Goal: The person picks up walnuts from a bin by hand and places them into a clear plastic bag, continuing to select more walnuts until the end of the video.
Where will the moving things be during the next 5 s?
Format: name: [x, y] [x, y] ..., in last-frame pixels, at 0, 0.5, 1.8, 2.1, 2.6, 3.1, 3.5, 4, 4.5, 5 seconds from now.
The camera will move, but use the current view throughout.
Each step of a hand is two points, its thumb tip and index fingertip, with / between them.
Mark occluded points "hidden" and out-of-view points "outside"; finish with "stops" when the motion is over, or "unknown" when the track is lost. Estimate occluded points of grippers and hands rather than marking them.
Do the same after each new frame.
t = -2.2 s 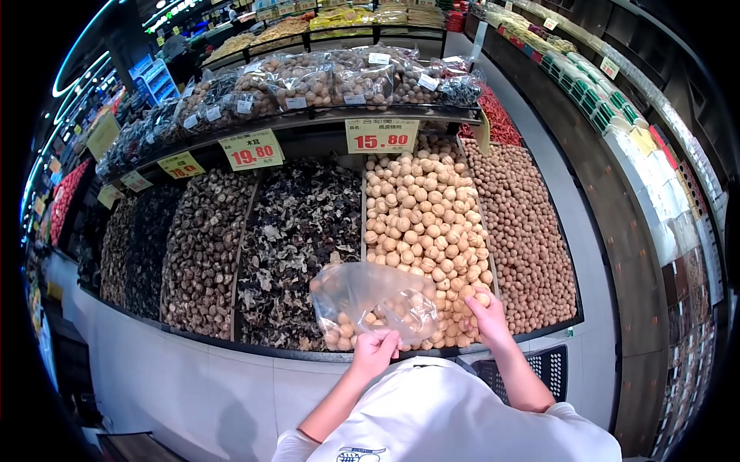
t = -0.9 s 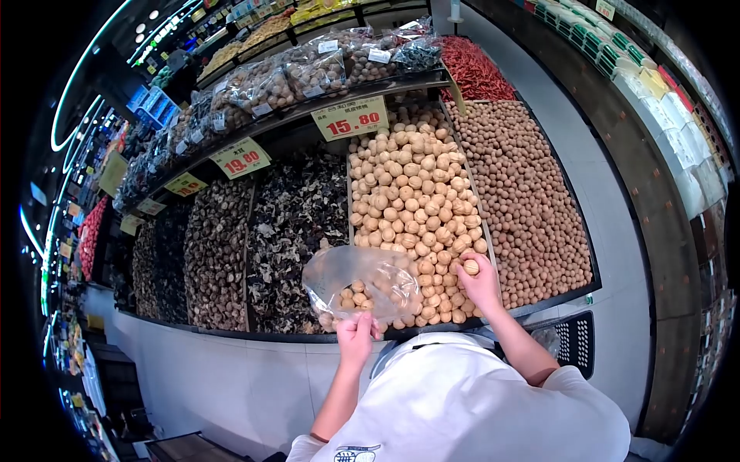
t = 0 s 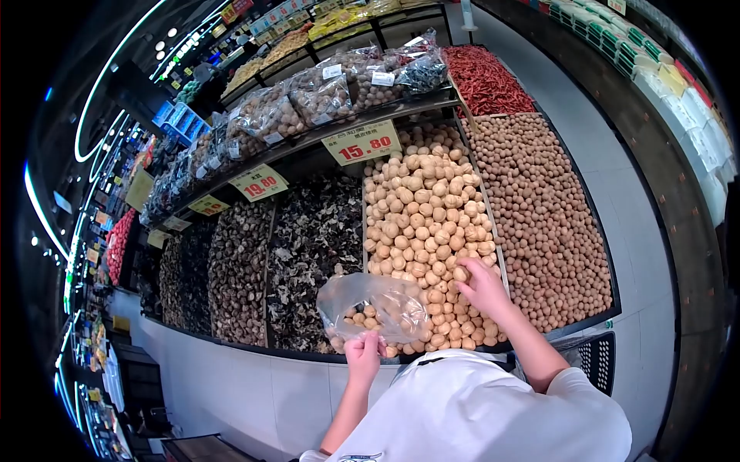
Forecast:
left hand: [372, 330]/[382, 344] [374, 326]/[383, 340] [374, 334]/[383, 347] [374, 336]/[384, 349] [384, 347]/[392, 359] [392, 352]/[398, 366] [400, 354]/[404, 366] [402, 356]/[403, 369] [405, 352]/[405, 366] [404, 349]/[404, 363]
right hand: [458, 282]/[460, 262] [478, 275]/[482, 264] [429, 301]/[427, 294] [432, 302]/[432, 294] [383, 327]/[375, 321] [343, 318]/[340, 321] [334, 322]/[334, 314] [323, 324]/[320, 322] [316, 310]/[313, 301] [332, 314]/[329, 306]

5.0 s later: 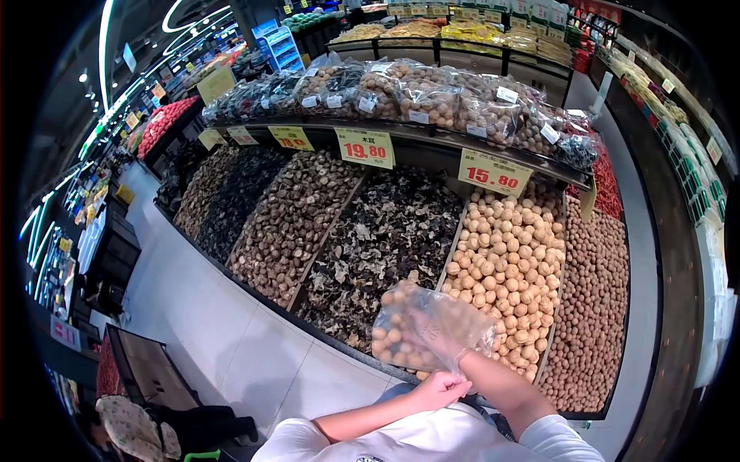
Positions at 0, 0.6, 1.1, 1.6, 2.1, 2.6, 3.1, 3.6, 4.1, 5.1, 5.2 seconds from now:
small handful of walnuts: hidden [506, 374] [521, 390] [553, 288] [547, 272] [505, 291] [497, 291] [516, 285] [506, 284] hidden hidden
right hand: [400, 320]/[397, 310] [511, 374]/[497, 357] [525, 387]/[519, 371] [541, 291]/[548, 284] [535, 269]/[543, 266] [497, 296]/[508, 286] [496, 299]/[503, 287] [511, 295]/[518, 278] [510, 293]/[507, 278] [415, 340]/[409, 335] [405, 339]/[399, 335]

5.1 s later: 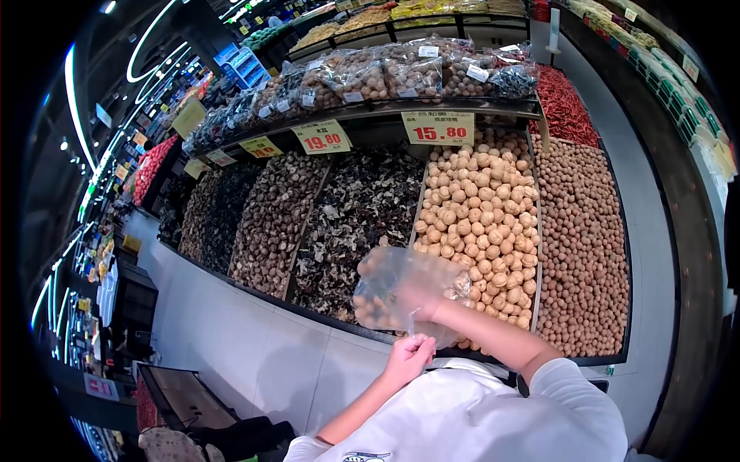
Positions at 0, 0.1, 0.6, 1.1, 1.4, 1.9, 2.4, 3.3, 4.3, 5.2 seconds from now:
tan walnut: hidden hidden hidden hidden hidden [437, 307] [542, 266] [552, 267] [536, 281] hidden
left hand: [432, 340]/[432, 354] [432, 342]/[431, 355] [432, 342]/[431, 355] [428, 342]/[427, 357] [423, 342]/[422, 356] [416, 336]/[416, 352] [420, 333]/[420, 347] [423, 331]/[422, 342] unknown
right hand: [387, 299]/[381, 295] [376, 300]/[371, 296] [372, 294]/[365, 290] [368, 298]/[363, 292] [372, 295]/[368, 287] [425, 293]/[424, 286] [530, 268]/[537, 261] [541, 264]/[546, 261] [540, 267]/[534, 268] [534, 258]/[537, 256]

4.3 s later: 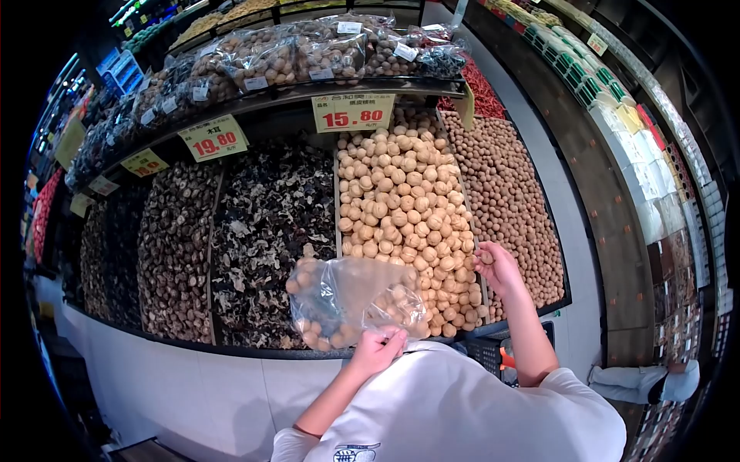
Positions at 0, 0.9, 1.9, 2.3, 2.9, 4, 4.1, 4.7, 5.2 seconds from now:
small handful of walnuts: hidden hidden hidden hidden hidden [366, 312] [365, 312] [467, 278] [449, 294]
right hand: [489, 244]/[481, 245] [482, 237]/[483, 234] [317, 286]/[290, 292] [303, 279]/[280, 296] [299, 287]/[287, 313] [348, 304]/[334, 301] [363, 304]/[348, 302] [464, 284]/[461, 272] [449, 307]/[444, 297]

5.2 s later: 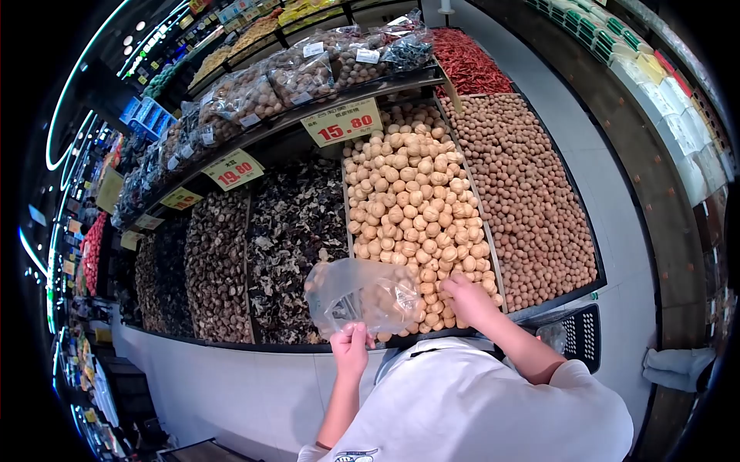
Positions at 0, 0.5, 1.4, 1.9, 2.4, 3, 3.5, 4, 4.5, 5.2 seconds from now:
small handful of walnuts: [451, 285] [445, 285] [440, 300] [424, 302] [462, 276] [461, 274] hidden hidden hidden hidden
left hand: [360, 324]/[367, 335] [364, 323]/[374, 333] [363, 327]/[371, 336] [359, 326]/[368, 334] [359, 322]/[368, 332] [364, 324]/[374, 335] [368, 326]/[377, 336] [376, 333]/[384, 343] [385, 339]/[389, 349] [379, 338]/[377, 346]
right hand: [451, 299]/[445, 288] [448, 296]/[443, 286] [438, 309]/[437, 291] [427, 310]/[419, 299] [461, 283]/[463, 263] [458, 278]/[458, 264] [397, 308]/[387, 305] [323, 298]/[310, 290] [320, 285]/[314, 280] [313, 297]/[311, 278]

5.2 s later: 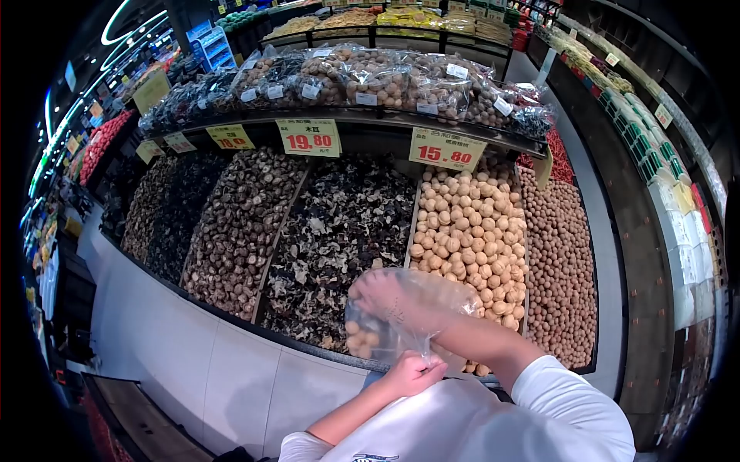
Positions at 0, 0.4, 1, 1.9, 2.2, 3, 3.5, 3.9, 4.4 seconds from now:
small handful of walnuts: hidden hidden hidden hidden hidden hidden [348, 289] [360, 292] [471, 312]
left hand: [444, 367]/[436, 374] [441, 358]/[435, 364] [444, 353]/[435, 359] [441, 355]/[432, 362] [436, 354]/[428, 361] [437, 355]/[426, 361] [437, 356]/[428, 362] [435, 354]/[426, 363] [432, 347]/[427, 355]
right hand: [358, 304]/[363, 284] [359, 299]/[356, 281] [362, 302]/[354, 295] [360, 293]/[356, 284] [381, 300]/[380, 295] [387, 290]/[378, 290] [362, 285]/[355, 284] [366, 293]/[361, 287] [463, 322]/[461, 312]

